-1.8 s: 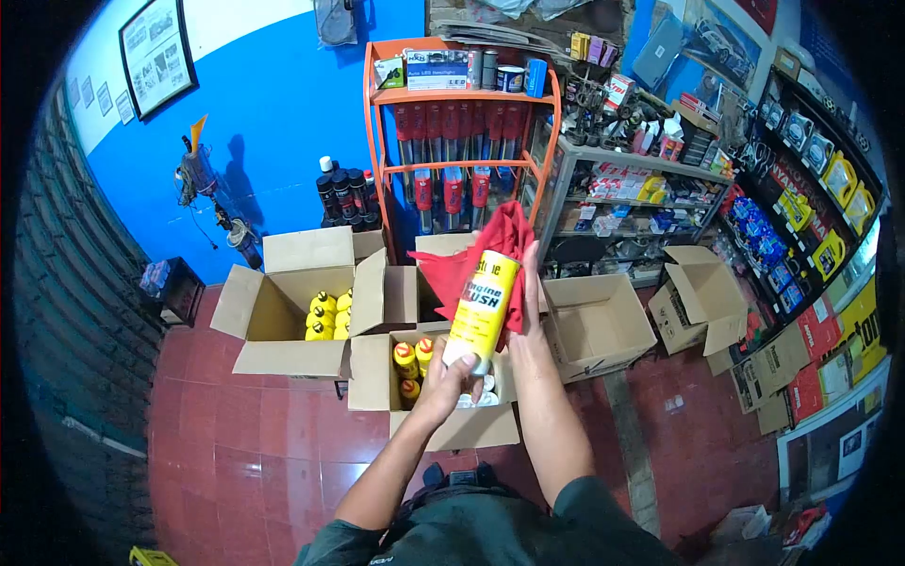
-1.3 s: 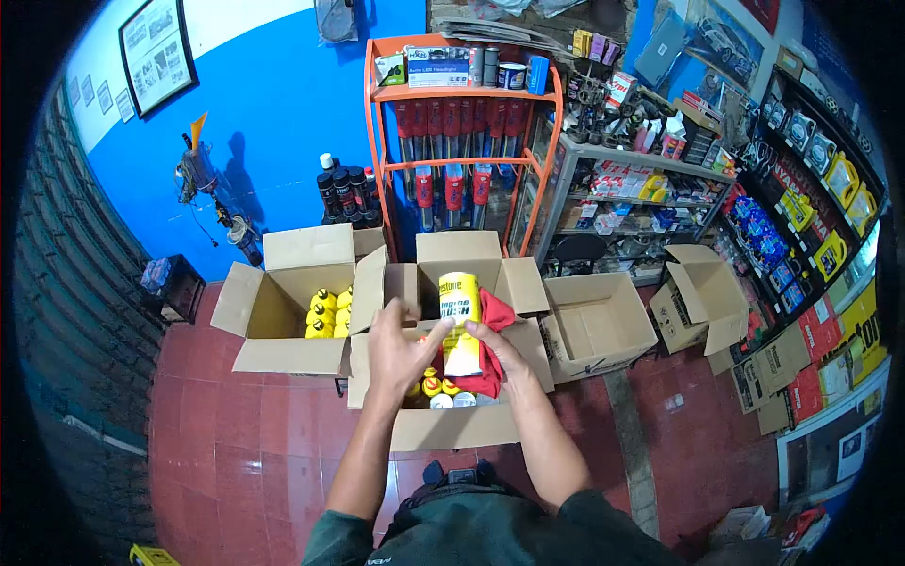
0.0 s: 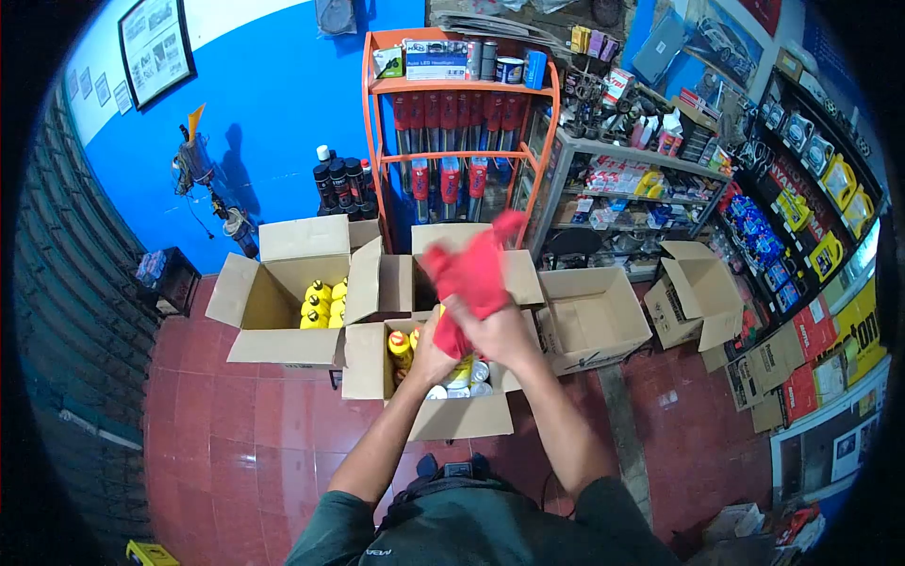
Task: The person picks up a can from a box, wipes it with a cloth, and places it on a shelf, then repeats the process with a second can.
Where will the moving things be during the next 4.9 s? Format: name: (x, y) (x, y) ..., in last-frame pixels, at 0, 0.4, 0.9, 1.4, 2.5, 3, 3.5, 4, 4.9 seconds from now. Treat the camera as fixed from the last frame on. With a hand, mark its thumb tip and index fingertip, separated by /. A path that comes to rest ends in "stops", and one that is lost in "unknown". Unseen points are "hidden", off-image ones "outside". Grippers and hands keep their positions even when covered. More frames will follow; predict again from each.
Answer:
yellow Prestone engine flush can: (441, 323) (435, 336) (430, 338) (426, 340) (515, 331) (683, 332) (746, 324) (776, 313) (792, 281)
red cloth: (471, 280) (436, 313) (422, 312) (478, 266) (553, 423) (671, 417) (739, 364) (762, 337) (787, 300)
left hand: (476, 339)/(461, 310) (465, 344)/(454, 314) (460, 339)/(450, 315) (405, 311)/(432, 315) (493, 298)/(525, 309) (694, 317)/(689, 318) (747, 300)/(750, 319) (777, 294)/(777, 305) (790, 268)/(792, 275)
right hand: (459, 302)/(472, 279) (445, 330)/(442, 292) (446, 327)/(446, 300) (447, 269)/(461, 259) (558, 400)/(562, 395) (676, 400)/(675, 383) (740, 339)/(737, 334) (768, 323)/(761, 319) (785, 286)/(786, 282)

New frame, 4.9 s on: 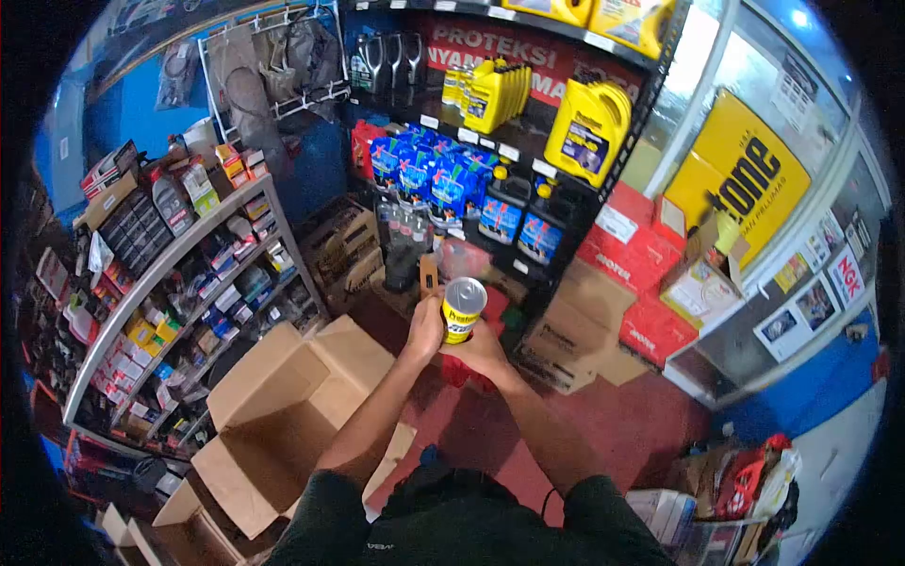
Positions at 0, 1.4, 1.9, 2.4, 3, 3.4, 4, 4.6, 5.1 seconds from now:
yellow Prestone engine flush can: (461, 311) (414, 99) (441, 91) (450, 94) (455, 92) stops
red cloth: (464, 371) (411, 131) (421, 118) stops
left hand: (434, 291)/(456, 292) (405, 111)/(405, 105) (430, 99)/(432, 91) (440, 101)/(445, 92) (438, 104)/(436, 99) (439, 103)/(442, 97) (438, 104)/(445, 96) (437, 92)/(438, 97) (407, 97)/(401, 107)
right hand: (437, 347)/(447, 319) (400, 117)/(403, 110) (420, 104)/(430, 102) (419, 100)/(438, 96) (421, 102)/(434, 100) (424, 100)/(447, 98) (425, 99)/(449, 98) (432, 108)/(439, 113) (429, 107)/(436, 109)

